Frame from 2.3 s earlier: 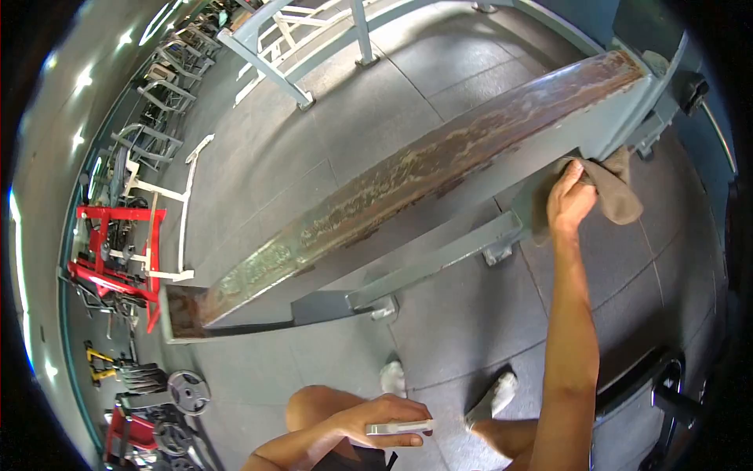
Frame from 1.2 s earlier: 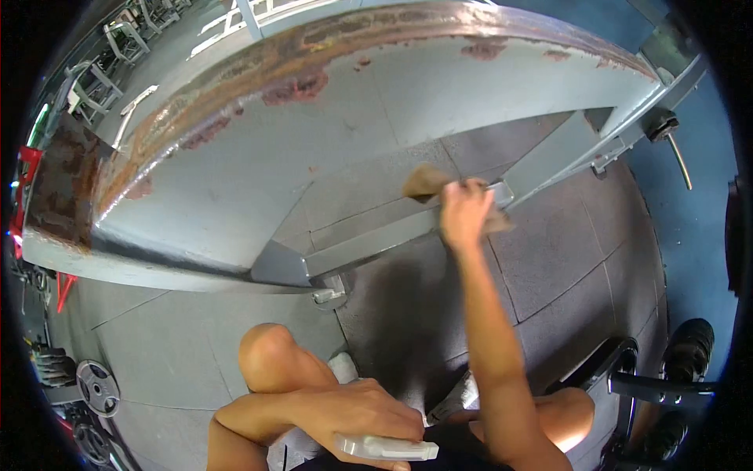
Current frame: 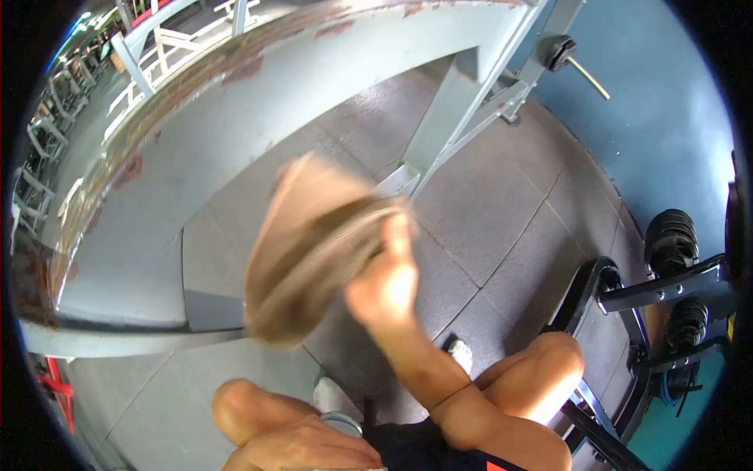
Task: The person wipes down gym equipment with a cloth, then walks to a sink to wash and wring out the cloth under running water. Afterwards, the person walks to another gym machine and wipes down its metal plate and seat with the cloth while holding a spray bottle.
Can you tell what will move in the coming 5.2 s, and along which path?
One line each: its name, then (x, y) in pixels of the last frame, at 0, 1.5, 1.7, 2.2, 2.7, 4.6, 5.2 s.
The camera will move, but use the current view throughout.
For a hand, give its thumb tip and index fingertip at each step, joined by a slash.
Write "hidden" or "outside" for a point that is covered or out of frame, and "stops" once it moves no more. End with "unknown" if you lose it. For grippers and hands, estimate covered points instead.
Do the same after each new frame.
brown cleaning cloth: (315, 245) (427, 191) (456, 158) (473, 117) (490, 98) hidden hidden
clear spray bottle with white trigger: hidden (411, 431) (426, 414) hidden hidden hidden hidden
left hand: outside (426, 457)/(431, 431) (431, 445)/(435, 417) unknown
right hand: (395, 218)/(364, 203) (394, 183)/(387, 188) (422, 167)/(414, 165) (450, 122)/(468, 112) (490, 102)/(501, 108) unknown

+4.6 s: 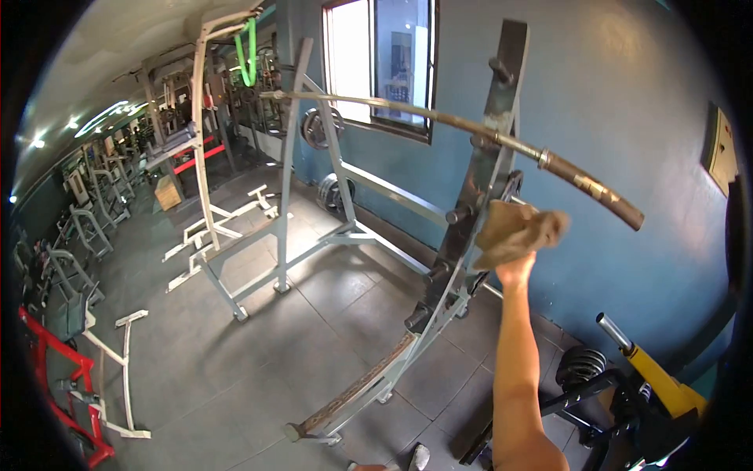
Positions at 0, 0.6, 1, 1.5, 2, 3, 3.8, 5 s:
brown cleaning cloth: (515, 232) (371, 449) (328, 450) outside outside (135, 455) (126, 355) (137, 235)
clear spray bottle with white trigger: hidden outside outside outside hidden outside (121, 370) (128, 235)
right hand: (534, 237)/(518, 228) (350, 438)/(347, 427) (332, 453)/(327, 438) outside/(296, 461) outside (135, 457)/(150, 464) (118, 335)/(127, 344) (132, 235)/(136, 237)

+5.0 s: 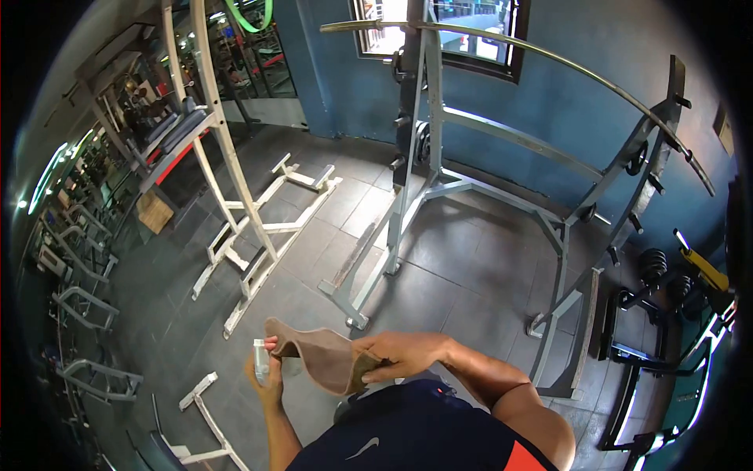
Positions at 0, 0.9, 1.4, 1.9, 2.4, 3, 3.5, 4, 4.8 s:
brown cleaning cloth: (325, 357) (307, 349) (221, 399) outside outside hidden hidden hidden hidden
clear spray bottle with white trigger: (261, 360) (281, 343) (217, 422) outside outside hidden hidden hidden hidden
left hand: (277, 357)/(274, 348) (295, 350)/(299, 345) (227, 420)/(226, 416) outside outside unknown
right hand: (365, 378)/(365, 370) (320, 330)/(307, 325) (225, 397)/(224, 390) outside/(164, 465) outside unknown

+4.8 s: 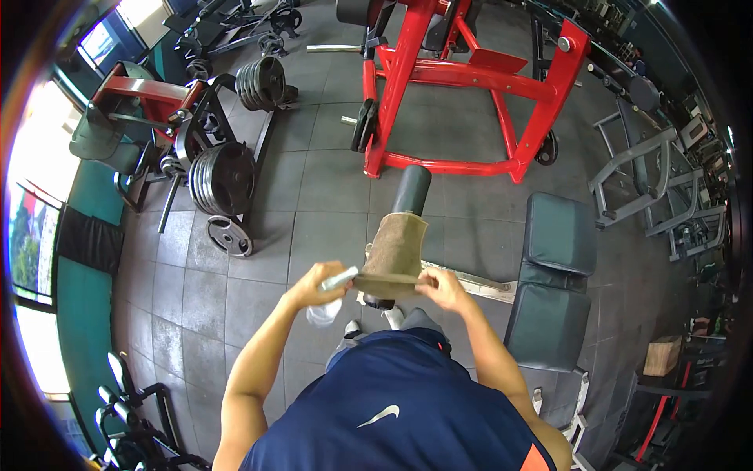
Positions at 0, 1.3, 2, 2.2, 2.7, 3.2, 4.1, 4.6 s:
brown cleaning cloth: (393, 257) (415, 155) (325, 298) (293, 285) (183, 400) (142, 370) (87, 325) (70, 291)
clear spray bottle with white trigger: (332, 288) (362, 333) (339, 341) (297, 370) (212, 434) (152, 395) (89, 340) (71, 297)
left hand: (345, 288)/(348, 280) (367, 335)/(366, 330) (348, 343)/(343, 331) (304, 368)/(299, 358) (208, 427)/(208, 424) (148, 387)/(150, 384) (88, 335)/(87, 335) (70, 294)/(70, 292)
right hand: (417, 290)/(422, 283) (412, 161)/(418, 151) (341, 280)/(336, 285) (294, 251)/(281, 259) (175, 396)/(177, 386) (147, 368)/(147, 365) (88, 316)/(88, 317) (65, 286)/(70, 289)

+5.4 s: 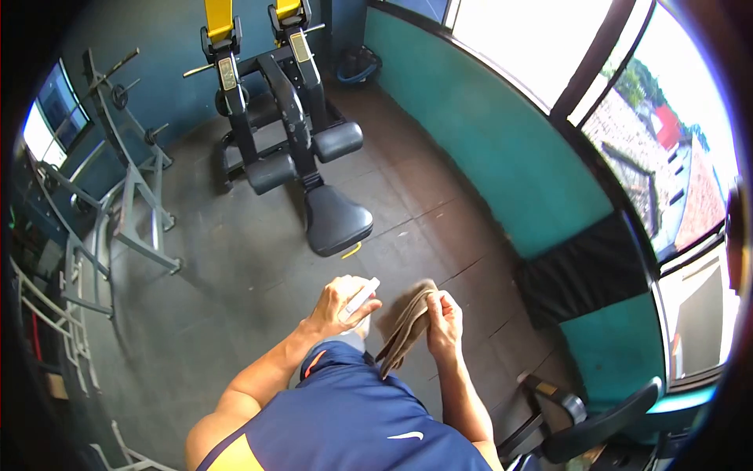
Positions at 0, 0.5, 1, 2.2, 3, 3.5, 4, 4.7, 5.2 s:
brown cleaning cloth: (407, 324) (421, 196) (408, 148) (352, 110) (329, 83) (332, 98) (336, 116) (344, 120) (331, 102)
clear spray bottle with white trigger: (360, 300) (418, 209) (404, 159) (345, 121) (328, 95) (330, 110) (333, 128) (336, 134) (325, 113)
yellow pulldown machine lever arm: (287, 7) (287, 7) (287, 7) (287, 7) outside outside outside outside outside
left hand: (380, 307)/(372, 291) (433, 220)/(424, 202) (415, 158)/(405, 149) (353, 112)/(347, 113) (331, 87)/(326, 90) unknown
right hand: (431, 294)/(424, 304) (440, 189)/(442, 203) (415, 159)/(412, 160) (364, 1)/(348, 13) unknown

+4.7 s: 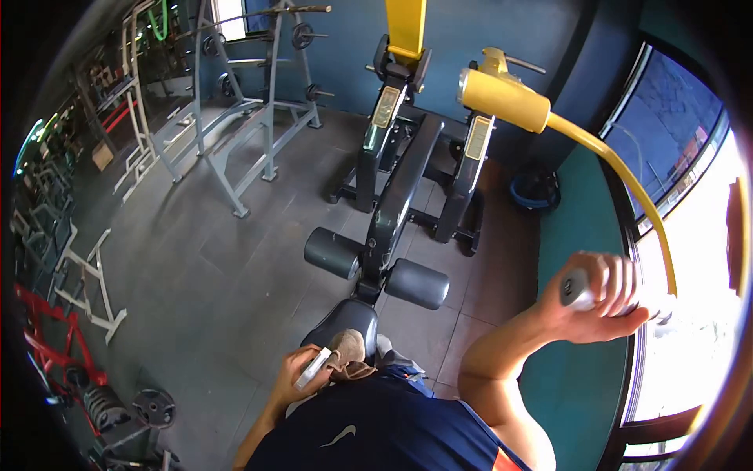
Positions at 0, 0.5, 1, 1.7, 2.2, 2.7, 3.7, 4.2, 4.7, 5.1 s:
brown cleaning cloth: (348, 356) (372, 309) (370, 292) (322, 433) outside (153, 410) (86, 248) (76, 195) (78, 169) (75, 163)
clear spray bottle with white trigger: (312, 370) (340, 326) (355, 306) (310, 444) outside (147, 425) (81, 256) (69, 239) (73, 180) (73, 169)
yellow pulldown machine lever arm: (504, 99) (519, 24) (503, 6) (545, 48) (545, 48) hidden hidden hidden hidden hidden
left hand: (329, 372)/(325, 361) (357, 326)/(351, 319) (370, 303)/(364, 298) (318, 442)/(308, 434) outside (143, 416)/(144, 414) (82, 255)/(83, 253) (71, 234)/(71, 235) (74, 179)/(75, 176) (74, 168)/(74, 166)

